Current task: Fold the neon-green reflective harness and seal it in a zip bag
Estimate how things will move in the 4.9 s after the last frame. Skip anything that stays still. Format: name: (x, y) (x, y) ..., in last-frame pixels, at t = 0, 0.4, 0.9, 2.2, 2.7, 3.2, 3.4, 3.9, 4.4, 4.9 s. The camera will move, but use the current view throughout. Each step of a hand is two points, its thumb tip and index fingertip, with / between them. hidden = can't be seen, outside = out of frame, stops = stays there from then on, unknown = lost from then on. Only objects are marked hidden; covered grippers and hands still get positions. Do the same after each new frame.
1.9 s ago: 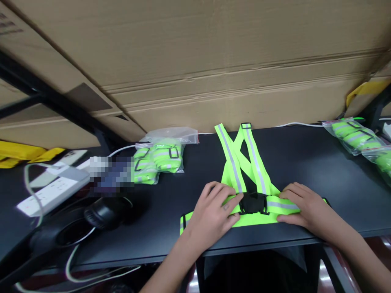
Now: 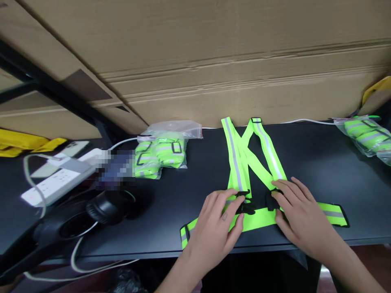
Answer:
left hand: (239, 213)/(244, 199) (230, 212)/(237, 193) (236, 212)/(236, 194) (230, 206)/(236, 185) (238, 217)/(239, 191) (246, 217)/(243, 198) (248, 220)/(245, 199) (249, 227)/(244, 204) (257, 233)/(252, 204) (263, 217)/(270, 203)
right hand: (278, 209)/(270, 200) (279, 209)/(271, 195) (263, 223)/(253, 210) (268, 217)/(260, 207) (267, 215)/(260, 205) (267, 217)/(260, 205) (264, 216)/(256, 205) (247, 218)/(246, 208) (323, 213)/(336, 205) (323, 219)/(323, 210)

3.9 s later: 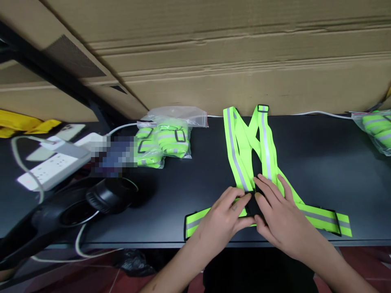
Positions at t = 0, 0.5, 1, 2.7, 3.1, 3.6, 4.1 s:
neon-green reflective harness: (257, 176) (257, 177) (261, 176) (275, 166) (268, 167) (270, 173) (276, 164)
left hand: (257, 221)/(253, 198) (267, 229)/(263, 200) (273, 212)/(280, 199) (266, 211)/(274, 197) (267, 216)/(271, 197) (221, 231)/(222, 215) (300, 202)/(301, 197)
right hand: (256, 213)/(253, 202) (335, 211)/(346, 203) (336, 219)/(333, 208) unknown

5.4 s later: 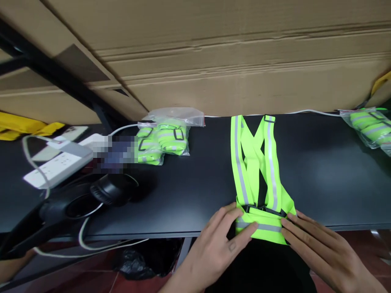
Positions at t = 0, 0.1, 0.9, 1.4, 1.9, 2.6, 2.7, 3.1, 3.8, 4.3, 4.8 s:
neon-green reflective harness: (258, 183) (259, 181) (255, 167) (255, 180) (263, 191) (268, 181) (267, 184) (270, 210) (266, 189) (270, 194) (260, 187)
left hand: (244, 234)/(255, 223) (245, 232)/(253, 222) (245, 189)/(246, 188) (238, 221)/(247, 207) (240, 230)/(254, 223) (251, 196)/(254, 187) (260, 220)/(257, 193) (263, 239)/(260, 220) (261, 208)/(256, 196) (258, 185)/(257, 184) (253, 166)/(255, 162)
right hand: (309, 246)/(285, 236) (308, 243)/(286, 233) (272, 183)/(277, 183) (287, 231)/(279, 213) (292, 240)/(284, 233) (287, 203)/(278, 189) (280, 219)/(279, 193) (283, 236)/(288, 218) (272, 219)/(278, 197) (278, 189)/(284, 184) (261, 203)/(254, 182)

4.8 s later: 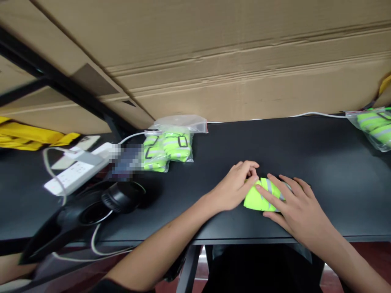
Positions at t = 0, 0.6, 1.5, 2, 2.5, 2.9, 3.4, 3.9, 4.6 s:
neon-green reflective harness: (264, 195) (289, 211) (293, 213) (288, 216) (286, 210) (280, 205) (277, 210) (263, 170) (242, 171)
clear zip bag: (181, 125) (211, 148) (247, 200) (247, 204) (245, 203) (250, 199) (241, 200) (259, 182) (233, 181)
left hand: (255, 173)/(258, 168) (228, 160)/(224, 160) (270, 233)/(278, 177) (276, 229)/(279, 177) (273, 227)/(273, 179) (275, 216)/(285, 178) (266, 228)/(270, 183) (270, 182)/(273, 165) (238, 174)/(255, 162)
right hand: (265, 210)/(257, 189) (287, 241)/(282, 205) (297, 222)/(292, 203) (293, 224)/(281, 207) (293, 225)/(282, 206) (287, 215)/(277, 198) (291, 216)/(273, 203) (275, 178)/(269, 150) (257, 157)/(261, 160)

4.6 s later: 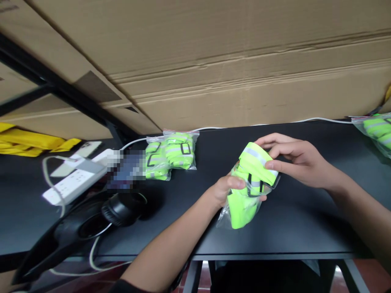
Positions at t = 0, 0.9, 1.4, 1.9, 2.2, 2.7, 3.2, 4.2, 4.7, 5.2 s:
neon-green reflective harness: (250, 182) (256, 177) (253, 194) (252, 209) (255, 207) (257, 196) (255, 202) (261, 204) (261, 194) (261, 193)
clear zip bag: (244, 198) (247, 196) (246, 205) (251, 207) (254, 204) (254, 193) (255, 200) (259, 202) (259, 191) (258, 189)
left hand: (246, 186)/(263, 172) (270, 193)/(265, 173) (270, 197)/(268, 176) (274, 197)/(266, 186) (272, 186)/(267, 179) (257, 158)/(260, 157) (253, 157)/(255, 159) (259, 164)/(258, 165) (258, 162)/(253, 163) (256, 162)/(254, 162)
right hand: (266, 168)/(270, 172) (267, 163)/(266, 154) (263, 179)/(266, 172) (256, 179)/(257, 183) (268, 199)/(249, 178) (270, 180)/(266, 170) (272, 188)/(266, 187) (284, 190)/(290, 185) (284, 166)/(281, 160) (277, 163)/(282, 172)

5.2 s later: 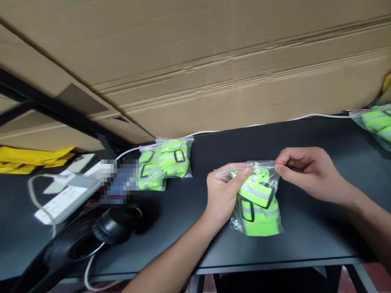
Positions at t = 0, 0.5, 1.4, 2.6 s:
neon-green reflective harness: (258, 202) (260, 210) (272, 211) (272, 182)
clear zip bag: (255, 198) (258, 207) (270, 207) (273, 178)
left hand: (251, 168)/(250, 168) (257, 172)/(254, 169) (251, 170)/(262, 167) (263, 205)/(256, 163)
right hand: (274, 168)/(280, 177) (271, 172)/(275, 179) (273, 171)/(273, 172) (273, 153)/(277, 165)

